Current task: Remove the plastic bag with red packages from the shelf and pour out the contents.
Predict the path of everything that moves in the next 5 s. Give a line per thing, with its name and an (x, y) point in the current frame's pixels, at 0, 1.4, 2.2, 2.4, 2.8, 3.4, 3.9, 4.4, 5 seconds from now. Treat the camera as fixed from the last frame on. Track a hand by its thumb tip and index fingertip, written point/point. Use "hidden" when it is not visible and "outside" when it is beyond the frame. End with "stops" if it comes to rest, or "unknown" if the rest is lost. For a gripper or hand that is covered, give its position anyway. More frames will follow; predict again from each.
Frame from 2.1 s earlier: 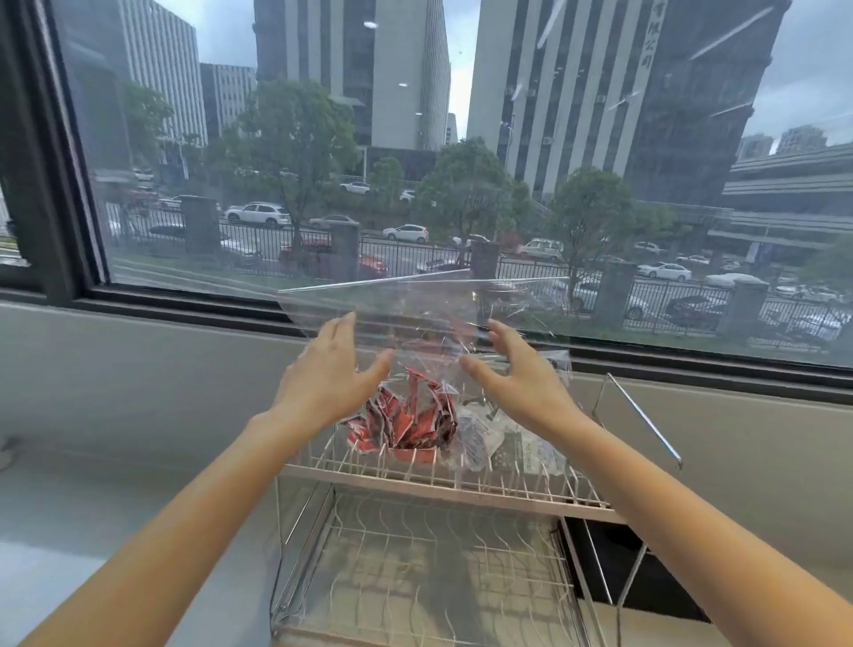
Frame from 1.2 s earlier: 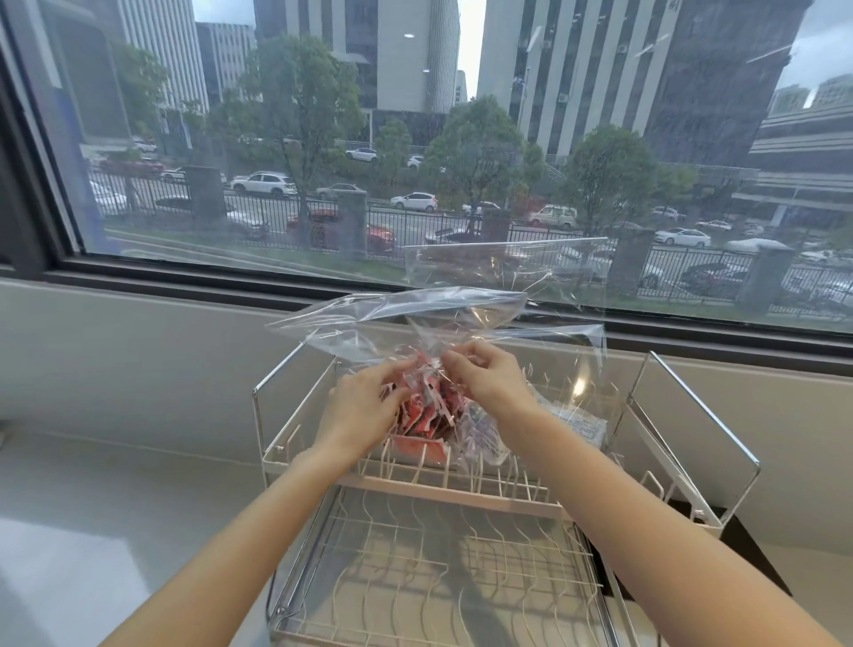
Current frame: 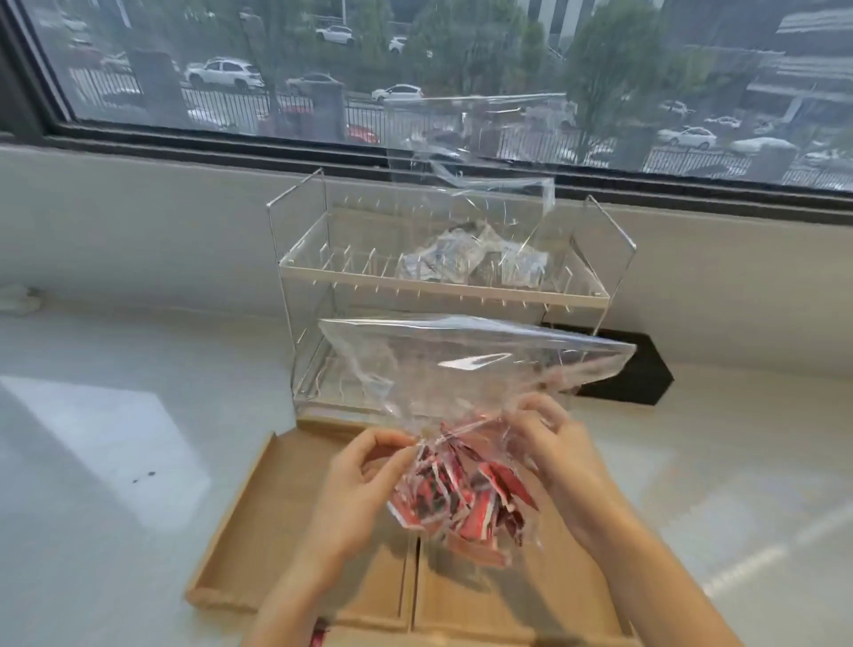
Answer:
clear plastic bag for red packets: (464, 420) (472, 519) (467, 533) (466, 537) (469, 531) (468, 542) (456, 516) (455, 509) (465, 496)
bunch of red packets: (461, 494) (465, 588) (456, 587) (455, 587) (464, 590) (454, 593) (450, 600) (453, 594) (462, 593)
left hand: (416, 460)/(419, 450) (405, 442)/(405, 425) (415, 464)/(390, 402) (419, 461)/(397, 422) (419, 458)/(412, 432) (421, 465)/(410, 441) (397, 457)/(397, 454) (376, 432)/(386, 438) (379, 429)/(379, 429)
right hand: (497, 420)/(493, 416) (538, 291)/(510, 296) (414, 454)/(405, 473) (413, 455)/(396, 465) (421, 424)/(406, 430) (420, 451)/(420, 467) (433, 353)/(427, 366) (496, 434)/(490, 452) (535, 415)/(520, 438)

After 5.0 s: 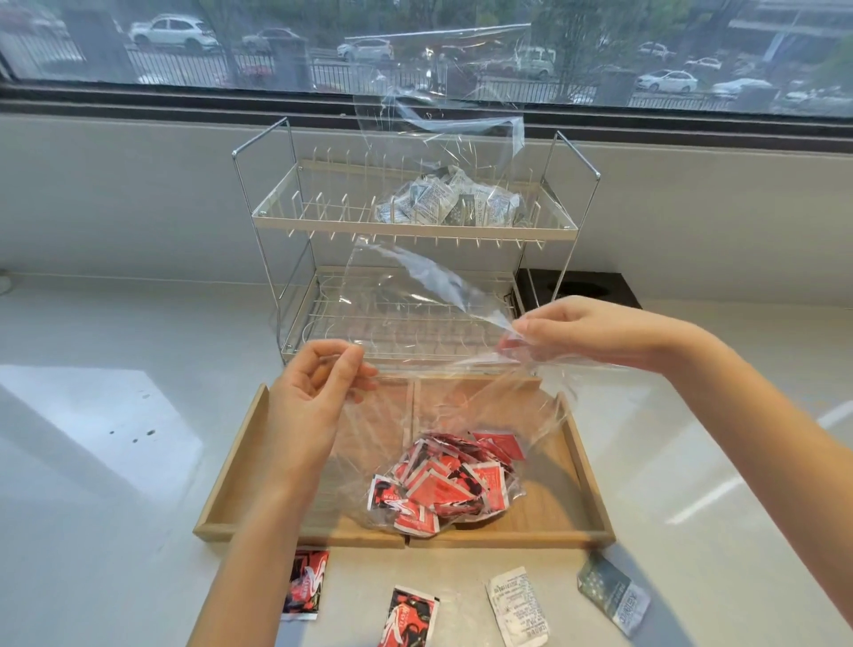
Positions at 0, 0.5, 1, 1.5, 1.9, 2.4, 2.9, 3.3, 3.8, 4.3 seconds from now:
clear plastic bag for red packets: (443, 400) (447, 387) (450, 386) (449, 385) (438, 390) (424, 400) (425, 400) (429, 395) (483, 406) (507, 459)
bunch of red packets: (444, 480) (453, 467) (451, 467) (456, 472) (439, 475) (436, 476) (433, 477) (445, 471) (498, 479) (512, 489)
left hand: (361, 349)/(360, 349) (354, 343)/(358, 350) (349, 341)/(353, 350) (338, 344)/(340, 359) (336, 334)/(343, 340) (331, 345)/(343, 323) (405, 528)/(377, 461) (383, 491)/(389, 491) (413, 461)/(427, 476) (429, 482)/(426, 468)
right hand: (506, 329)/(495, 355) (535, 277)/(527, 293) (545, 319)/(548, 345) (578, 282)/(563, 303) (579, 239)/(569, 252) (570, 368)/(565, 339) (493, 473)/(486, 448) (498, 464)/(496, 470) (583, 467)/(583, 478) (604, 467)/(602, 474)

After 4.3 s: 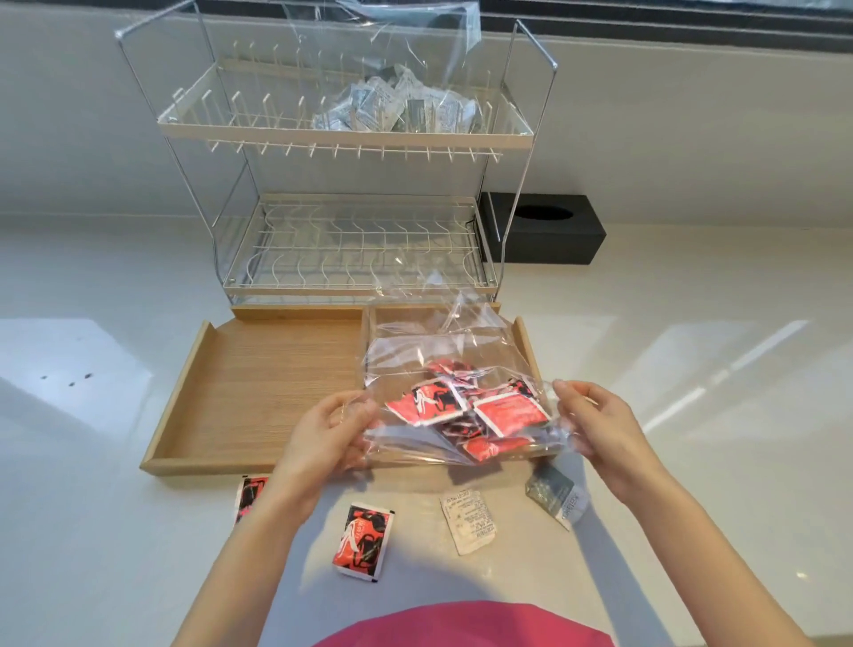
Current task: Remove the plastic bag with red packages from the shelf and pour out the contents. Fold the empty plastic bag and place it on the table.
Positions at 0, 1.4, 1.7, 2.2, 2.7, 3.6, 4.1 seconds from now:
clear plastic bag for red packets: (456, 380) (437, 177) (427, 286) (417, 373) (414, 379) (476, 313) (577, 321)
bunch of red packets: (467, 411) (453, 384) stops
left hand: (376, 405)/(375, 393) (239, 125)/(246, 67) (307, 331)/(317, 285) (304, 426)/(318, 403) (316, 358)/(300, 349) (384, 278)/(393, 267) (530, 237)/(539, 219)
right hand: (551, 383)/(548, 389) (630, 34)/(650, 1) (542, 315)/(531, 288) (519, 406)/(513, 393) (502, 331)/(493, 335) (628, 278)/(623, 256) (755, 216)/(784, 211)

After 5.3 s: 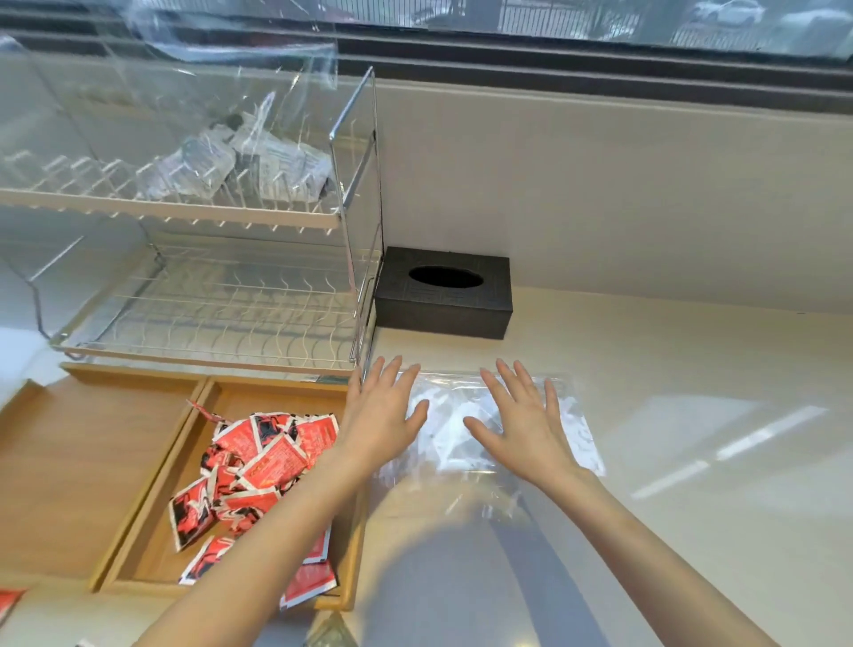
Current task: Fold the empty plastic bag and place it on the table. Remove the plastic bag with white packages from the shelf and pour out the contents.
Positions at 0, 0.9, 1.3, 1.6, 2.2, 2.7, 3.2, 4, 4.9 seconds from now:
clear plastic bag for red packets: (473, 434) (496, 422) stops
clear plastic bag for white packets: (233, 107) (233, 107) (233, 107) (228, 85) (264, 99) (210, 40) outside (170, 384) (57, 417)
bunch of white packets: (237, 167) (237, 167) (237, 167) (234, 165) (270, 182) (226, 142) (86, 74) (148, 484) (10, 514)
left hand: (422, 391)/(413, 350) (127, 252)/(121, 190) (37, 94)/(40, 59) (95, 86)/(90, 76) (149, 109)/(128, 106) (141, 90)/(143, 98) outside outside outside
right hand: (465, 408)/(480, 359) (194, 273)/(217, 191) (174, 126)/(209, 69) (240, 85)/(296, 63) (291, 122)/(328, 109) (206, 25)/(186, 9) outside (185, 460)/(180, 456) outside

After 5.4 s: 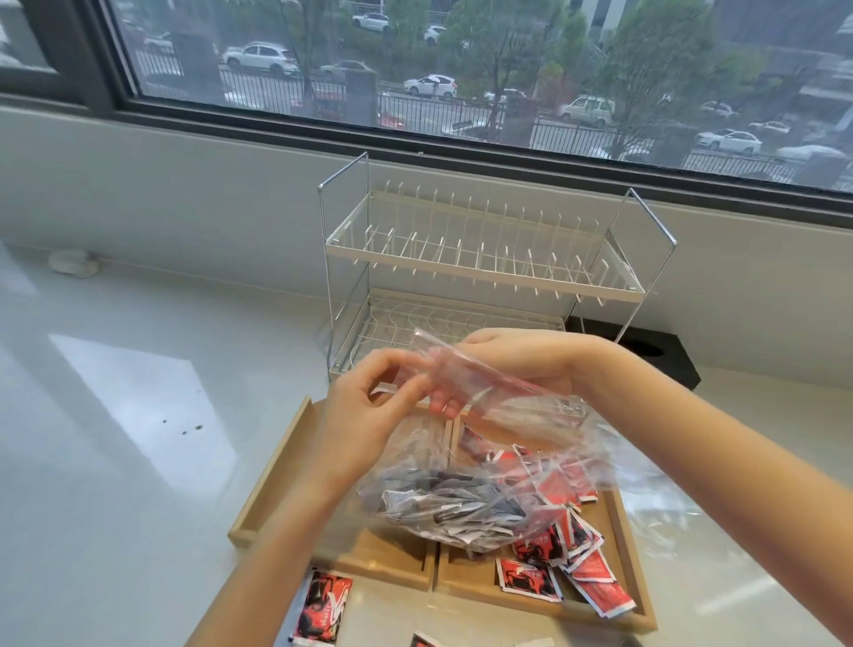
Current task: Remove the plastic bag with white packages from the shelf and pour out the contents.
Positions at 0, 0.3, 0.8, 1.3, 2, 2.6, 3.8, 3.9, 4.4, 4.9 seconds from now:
clear plastic bag for white packets: (473, 451) (482, 457) (480, 459) (473, 444) (479, 427) (483, 414) (478, 413) (483, 406) (466, 399) (453, 404)
left hand: (438, 377)/(433, 363) (442, 387)/(416, 382) (443, 385)/(436, 389) (425, 367)/(428, 371) (413, 368)/(418, 371) (400, 360)/(404, 362) (394, 353)/(396, 361) (395, 353)/(397, 361) (361, 342)/(364, 343) (359, 339)/(362, 334)
right hand: (423, 368)/(419, 405) (430, 380)/(422, 403) (439, 358)/(433, 375) (485, 309)/(454, 323) (528, 305)/(510, 296) (544, 341)/(548, 371) (595, 281)/(576, 291) (608, 261)/(584, 264) (676, 325)/(645, 303) (514, 500)/(511, 481)

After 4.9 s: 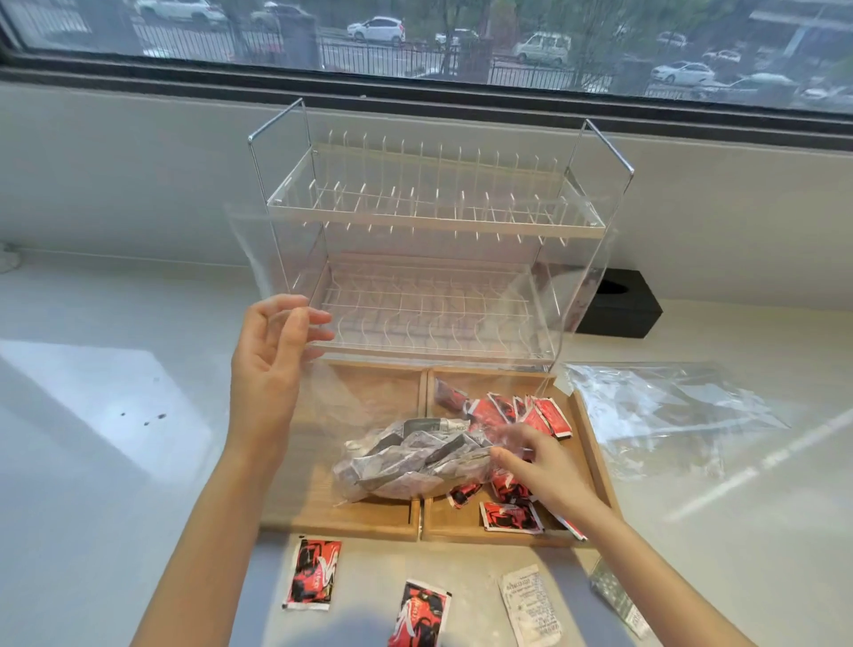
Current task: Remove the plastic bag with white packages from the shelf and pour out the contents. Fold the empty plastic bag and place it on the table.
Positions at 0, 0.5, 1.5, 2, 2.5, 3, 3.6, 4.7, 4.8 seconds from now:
clear plastic bag for white packets: (420, 360) (428, 371) (357, 432) (344, 448) (347, 403) (331, 324) (391, 251) (438, 415) (438, 409)
bunch of white packets: (416, 458) (419, 452) (364, 487) (346, 457) (351, 410) (334, 416) (338, 435) stops
left hand: (308, 302)/(310, 296) (370, 483)/(347, 431) (263, 499)/(277, 478) (242, 465)/(249, 454) (195, 361)/(192, 345) (133, 237)/(157, 222) (211, 223)/(223, 194) (334, 420)/(328, 396) (339, 392)/(329, 371)
right hand: (490, 446)/(487, 429) (487, 463)/(481, 433) (424, 469)/(426, 474) (435, 454)/(429, 436) (457, 330)/(445, 320) (461, 201)/(446, 194) (558, 168)/(538, 158) (554, 428)/(545, 415) (548, 402)/(542, 389)

